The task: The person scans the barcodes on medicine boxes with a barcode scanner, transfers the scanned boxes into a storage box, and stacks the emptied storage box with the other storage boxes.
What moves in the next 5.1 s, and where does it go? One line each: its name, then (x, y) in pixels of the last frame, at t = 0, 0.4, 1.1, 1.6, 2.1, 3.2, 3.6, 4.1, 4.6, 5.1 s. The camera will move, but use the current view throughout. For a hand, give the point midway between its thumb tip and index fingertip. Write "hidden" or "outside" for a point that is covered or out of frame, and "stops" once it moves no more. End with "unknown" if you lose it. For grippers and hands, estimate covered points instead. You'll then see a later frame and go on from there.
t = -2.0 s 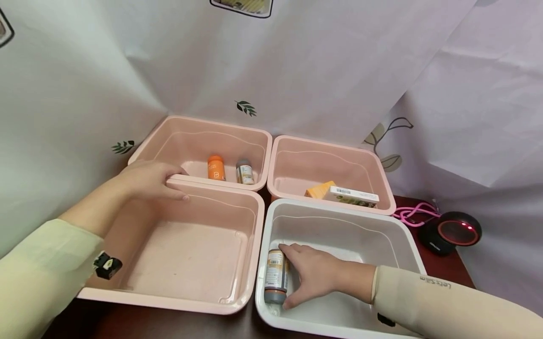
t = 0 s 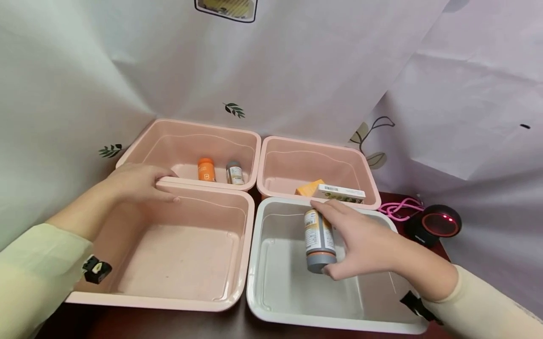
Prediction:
gray-capped medicine bottle with white and orange label: (319, 240) (372, 225) (418, 234) (442, 239) hidden hidden (381, 183) (321, 174) (261, 163) (238, 158)
right hand: (316, 235) (375, 220) unknown

